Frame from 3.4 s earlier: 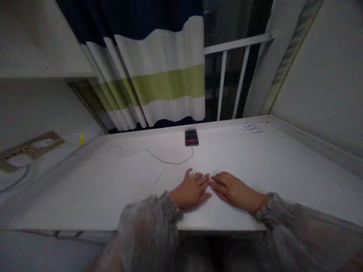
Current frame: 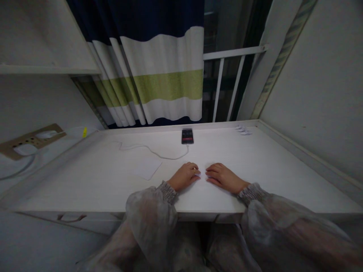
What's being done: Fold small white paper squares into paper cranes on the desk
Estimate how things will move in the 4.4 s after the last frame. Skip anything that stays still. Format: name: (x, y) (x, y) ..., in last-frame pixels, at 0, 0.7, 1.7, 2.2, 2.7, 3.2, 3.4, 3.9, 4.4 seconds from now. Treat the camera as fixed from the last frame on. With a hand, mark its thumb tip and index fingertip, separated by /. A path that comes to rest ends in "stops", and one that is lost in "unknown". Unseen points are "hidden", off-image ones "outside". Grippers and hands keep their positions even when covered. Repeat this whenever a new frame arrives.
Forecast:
small folded white paper: (202, 173) (199, 173) (199, 170) (199, 170) (199, 171) (199, 171) (199, 170) (198, 168) (198, 167)
left hand: (200, 178)/(201, 175) (199, 175)/(198, 176) (197, 173)/(198, 175) (197, 172)/(198, 174) (197, 172)/(197, 173) (197, 172)/(197, 174) (196, 171)/(197, 173) (195, 173)/(199, 165) (196, 173)/(197, 165)
right hand: (207, 180)/(205, 177) (199, 175)/(200, 177) (201, 171)/(201, 175) (202, 170)/(201, 174) (202, 171)/(201, 173) (202, 171)/(201, 173) (203, 171)/(202, 173) (205, 172)/(203, 168) (198, 172)/(202, 168)

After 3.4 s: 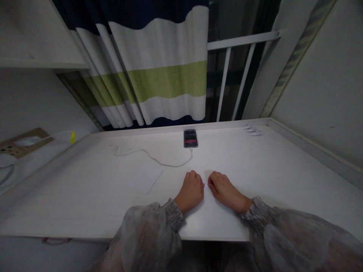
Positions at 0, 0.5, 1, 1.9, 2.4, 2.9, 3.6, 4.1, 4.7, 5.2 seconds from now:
left hand: (202, 184)/(203, 185) (200, 185)/(205, 176) (203, 186)/(203, 175) (202, 185)/(205, 184) (205, 190)/(206, 190) (206, 194)/(213, 190) (204, 184)/(207, 182) stops
right hand: (210, 183)/(209, 186) (213, 185)/(211, 180) (205, 184)/(209, 179) (214, 183)/(207, 182) (219, 195)/(213, 193) (212, 193)/(207, 197) (207, 185)/(208, 184) (207, 185)/(207, 186) stops

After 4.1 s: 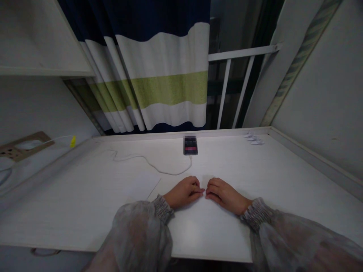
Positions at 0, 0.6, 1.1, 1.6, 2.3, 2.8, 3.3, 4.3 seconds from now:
right hand: (206, 196)/(206, 197) (207, 196)/(207, 197) (207, 194)/(206, 198) (206, 190)/(206, 194) (206, 189)/(206, 193) (207, 189)/(206, 192) (207, 189)/(207, 192) (214, 191)/(209, 188)

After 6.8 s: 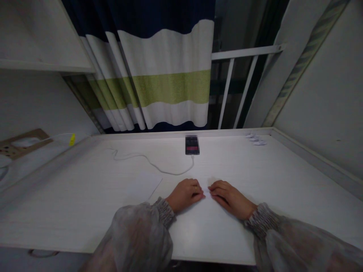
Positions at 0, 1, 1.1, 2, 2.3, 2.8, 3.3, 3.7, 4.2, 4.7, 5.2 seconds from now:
left hand: (206, 198)/(204, 197) (206, 195)/(207, 194) (206, 195)/(206, 195) (207, 196)/(208, 185) (207, 196)/(206, 189) (206, 194)/(205, 192) (206, 193)/(204, 186) (207, 193)/(203, 185) (206, 192)/(204, 185) (204, 202)/(207, 199) (205, 194)/(206, 194)
right hand: (213, 196)/(209, 198) (213, 192)/(211, 195) (213, 192)/(212, 195) (212, 190)/(211, 190) (212, 192)/(211, 189) (212, 191)/(209, 189) (211, 190)/(208, 191) (210, 192)/(208, 192) (210, 191)/(207, 191) (211, 197)/(208, 202) (209, 199)/(207, 201)

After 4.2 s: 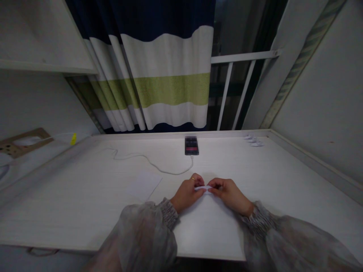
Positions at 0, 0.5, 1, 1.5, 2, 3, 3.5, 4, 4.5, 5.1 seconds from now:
left hand: (205, 191)/(203, 184) (203, 201)/(206, 198) (204, 193)/(205, 193) (203, 197)/(206, 198) (202, 198)/(207, 195) (204, 196)/(203, 197) (204, 195)/(204, 194) stops
right hand: (208, 189)/(206, 190) (210, 196)/(207, 200) (208, 198)/(205, 200) (207, 195)/(204, 199) (206, 193)/(206, 198) (206, 192)/(206, 195) (206, 191)/(206, 194) (206, 191)/(206, 194) (206, 192)/(207, 194) (204, 194)/(206, 193)

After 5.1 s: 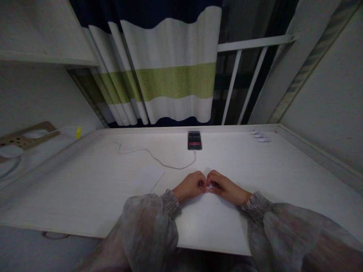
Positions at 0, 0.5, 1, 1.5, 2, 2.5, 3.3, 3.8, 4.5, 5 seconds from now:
right hand: (206, 189)/(208, 188) (214, 190)/(210, 185) (215, 191)/(208, 183) (212, 189)/(208, 187) (211, 193)/(214, 194) (209, 200)/(205, 198) (207, 194)/(208, 194) (208, 191)/(207, 194) (208, 187)/(208, 192) (212, 188)/(212, 191)

